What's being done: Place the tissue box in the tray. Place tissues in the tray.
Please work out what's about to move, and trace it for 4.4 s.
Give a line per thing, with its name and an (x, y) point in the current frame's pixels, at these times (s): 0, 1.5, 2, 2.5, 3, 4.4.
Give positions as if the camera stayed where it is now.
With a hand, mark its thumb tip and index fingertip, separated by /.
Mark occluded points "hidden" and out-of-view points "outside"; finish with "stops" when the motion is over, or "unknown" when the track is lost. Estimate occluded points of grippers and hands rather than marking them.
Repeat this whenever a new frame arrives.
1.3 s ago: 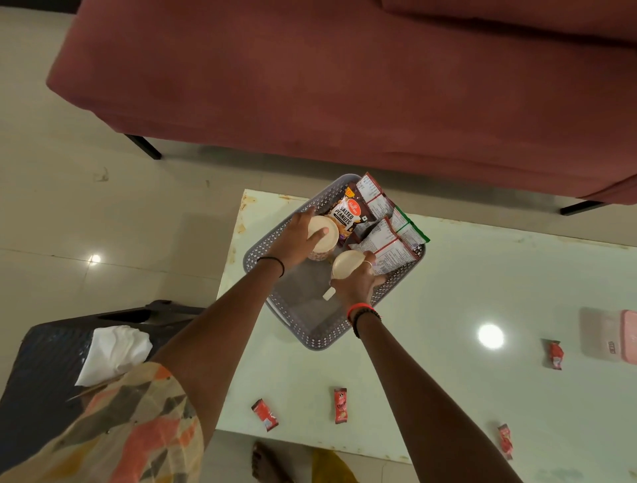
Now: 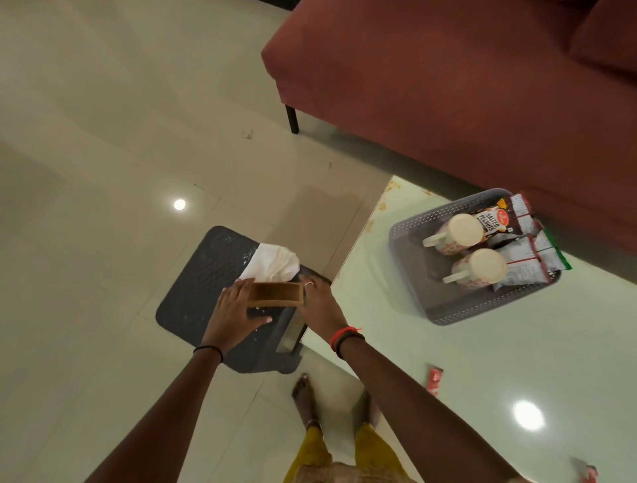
wooden tissue holder: (276, 294) (428, 265) (420, 272) (424, 265) stops
white tissues: (271, 264) (271, 264) (271, 264) (271, 264) (279, 265) (319, 263)
left hand: (270, 316)/(253, 280) (424, 246)/(443, 236) (414, 254)/(430, 244) (410, 243)/(429, 230) (278, 249)/(286, 235) (304, 250)/(302, 244)
right hand: (302, 298)/(303, 273) (437, 282)/(457, 276) (430, 286)/(448, 276) (428, 283)/(450, 278) (347, 260)/(346, 264) (330, 254)/(333, 252)

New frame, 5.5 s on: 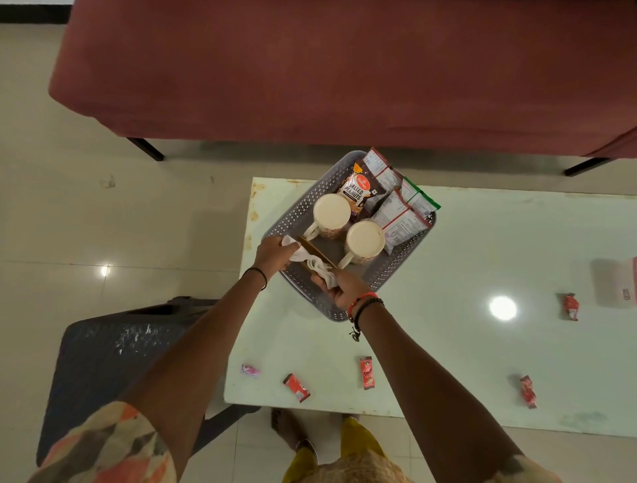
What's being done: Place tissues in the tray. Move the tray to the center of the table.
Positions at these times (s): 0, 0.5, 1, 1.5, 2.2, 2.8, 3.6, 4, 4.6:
grey perforated plastic tray: (348, 235) (348, 235) (348, 235) (348, 235) (348, 235) (348, 236) (350, 236) (349, 254) (363, 363)
cream floral mug: (331, 215) (331, 215) (331, 215) (331, 215) (331, 215) (333, 215) (333, 215) (332, 229) (353, 318)
cream floral mug: (364, 242) (364, 242) (364, 242) (364, 242) (364, 242) (365, 242) (365, 242) (361, 262) (374, 370)
wooden tissue holder: (317, 257) (317, 257) (317, 257) (317, 257) (317, 257) (321, 263) (319, 263) (310, 275) (311, 364)
white tissues: (309, 260) (311, 264) (320, 274) (320, 274) (306, 264) (308, 266) (308, 265) (299, 280) (293, 373)
left hand: (298, 243)/(291, 248) (292, 247)/(286, 245) (277, 255)/(279, 256) (306, 254)/(305, 279) (294, 248)/(284, 257) (283, 268)/(290, 275) (278, 267)/(292, 277) (267, 278)/(281, 290) (261, 353)/(274, 386)
right hand: (322, 268)/(318, 267) (329, 275)/(328, 277) (348, 286)/(348, 289) (327, 290)/(334, 276) (328, 260)/(327, 261) (422, 177)/(416, 180) (406, 175)/(407, 184) (414, 194)/(419, 203) (465, 306)/(464, 313)

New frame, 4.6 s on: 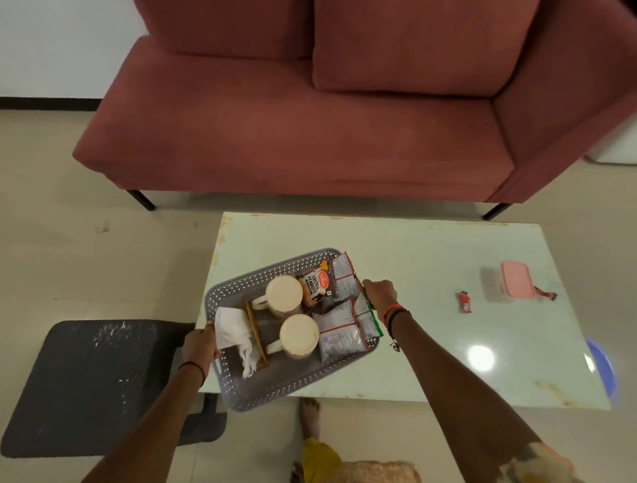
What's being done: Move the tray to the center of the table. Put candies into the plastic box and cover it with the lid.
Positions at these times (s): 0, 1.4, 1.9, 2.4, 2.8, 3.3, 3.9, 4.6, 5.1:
grey perforated plastic tray: (291, 328) (405, 287) (396, 280) stops
cream floral mug: (285, 296) (402, 264) (393, 258) stops
cream floral mug: (300, 336) (404, 298) (395, 291) stops
wooden tissue holder: (254, 337) (374, 283) (362, 279) stops
white tissues: (236, 336) (366, 275) (353, 272) stops
pink plastic lid: (518, 280) (518, 280) (518, 280) (518, 280) (518, 280) (518, 280) (518, 280) (514, 289) (518, 301)
clear plastic box: (508, 282) (508, 282) (508, 282) (508, 282) (508, 282) (508, 282) (508, 282) (504, 297) (508, 306)
right hand: (366, 286)/(368, 293) (471, 284)/(472, 286) (461, 281)/(458, 283) (478, 293)/(472, 295) (492, 325)/(483, 328) (553, 339)/(545, 333) (519, 307)/(530, 308) (530, 304)/(534, 302) (533, 297)/(537, 292)

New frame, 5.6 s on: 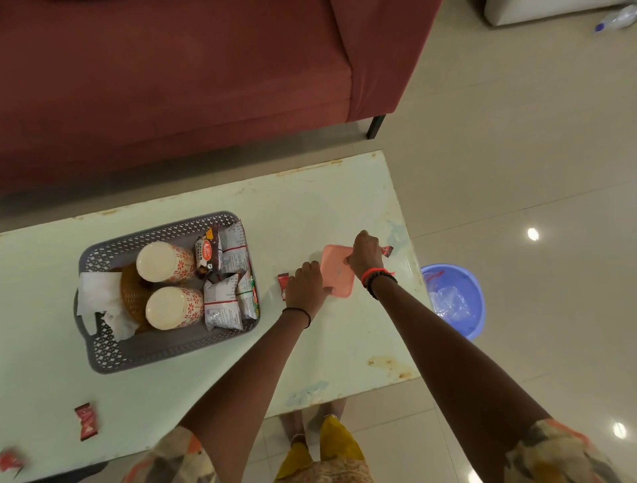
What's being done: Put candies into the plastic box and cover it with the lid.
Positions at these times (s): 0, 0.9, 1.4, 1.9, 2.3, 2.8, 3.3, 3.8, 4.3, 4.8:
pink plastic lid: (337, 270) (332, 206) (329, 212) stops
small pink candy: outside outside outside outside outside outside outside (15, 419) (77, 376) (108, 382)
red wrapped candy: (10, 461) (10, 461) (10, 461) (10, 461) (10, 461) (10, 461) (5, 462) outside (59, 417) (94, 409)
red wrapped candy: (87, 421) (87, 421) (87, 421) (87, 421) (87, 421) (87, 421) (87, 421) (87, 421) (87, 421) (126, 426)
left hand: (333, 287)/(314, 271) (300, 263)/(285, 248) (300, 255)/(289, 243) (221, 279)/(225, 272) (66, 398)/(73, 385) outside outside outside (40, 429)/(46, 423) (74, 425)/(81, 418)
right hand: (359, 256)/(361, 245) (344, 210)/(345, 208) (319, 234)/(324, 227) (258, 262)/(261, 260) (139, 354)/(142, 352) (20, 440)/(23, 442) outside outside (63, 391)/(61, 389) (95, 395)/(93, 384)

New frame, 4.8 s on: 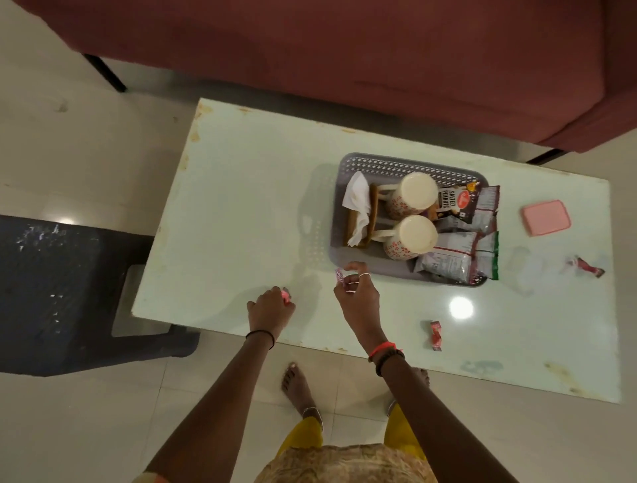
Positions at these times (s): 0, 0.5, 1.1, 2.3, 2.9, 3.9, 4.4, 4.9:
small pink candy: (339, 276) (505, 278) (545, 271) stops
red wrapped candy: (286, 295) (391, 320) (504, 280) (536, 270) (536, 270) (536, 270) (536, 270) hidden
red wrapped candy: (333, 320) (392, 346) (522, 304) (556, 285) (556, 285) (556, 285) (556, 285) hidden
red wrapped candy: (436, 335) (436, 335) (436, 335) (438, 333) (532, 318) (568, 264) hidden hidden
red wrapped candy: (492, 263) (492, 263) (492, 263) (492, 263) hidden (534, 249) (560, 268) hidden
left hand: (286, 300)/(284, 297) (402, 336)/(402, 335) (539, 292)/(534, 292) (554, 227)/(537, 238) (512, 264)/(505, 252) (542, 260)/(546, 244) (577, 269)/(567, 262) (547, 237)/(534, 230)
right hand: (344, 281)/(346, 271) (514, 283)/(510, 277) (585, 283)/(580, 274) (452, 335)/(452, 311) (532, 322)/(534, 312) (610, 274)/(604, 265) (599, 275)/(589, 261) (592, 267)/(585, 260)

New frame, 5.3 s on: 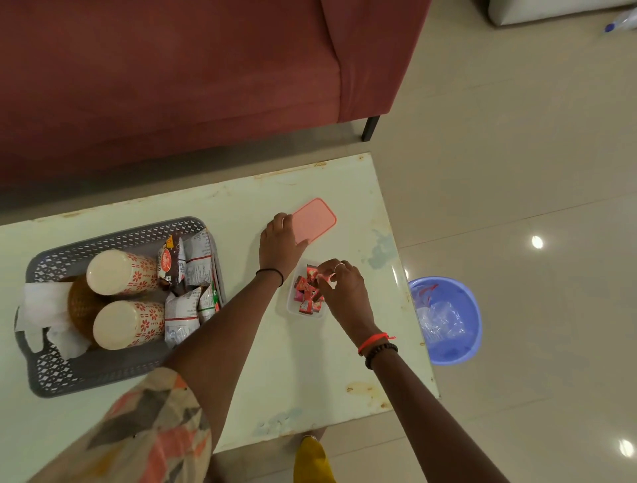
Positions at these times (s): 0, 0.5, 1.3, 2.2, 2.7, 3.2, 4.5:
pink plastic lid: (312, 221) (317, 220) (326, 268) (312, 290) stops
left hand: (307, 238)/(289, 216) (312, 222)/(299, 209) (309, 255)/(311, 258) (295, 296)/(291, 287) (290, 295)/(300, 261) (295, 291)/(300, 259) (302, 310)/(299, 263)
right hand: (323, 278)/(319, 270) (342, 261)/(334, 257) (341, 277)/(337, 272) (326, 298)/(330, 306) (327, 293)/(330, 260) (339, 273)/(330, 262) (315, 323)/(331, 295)

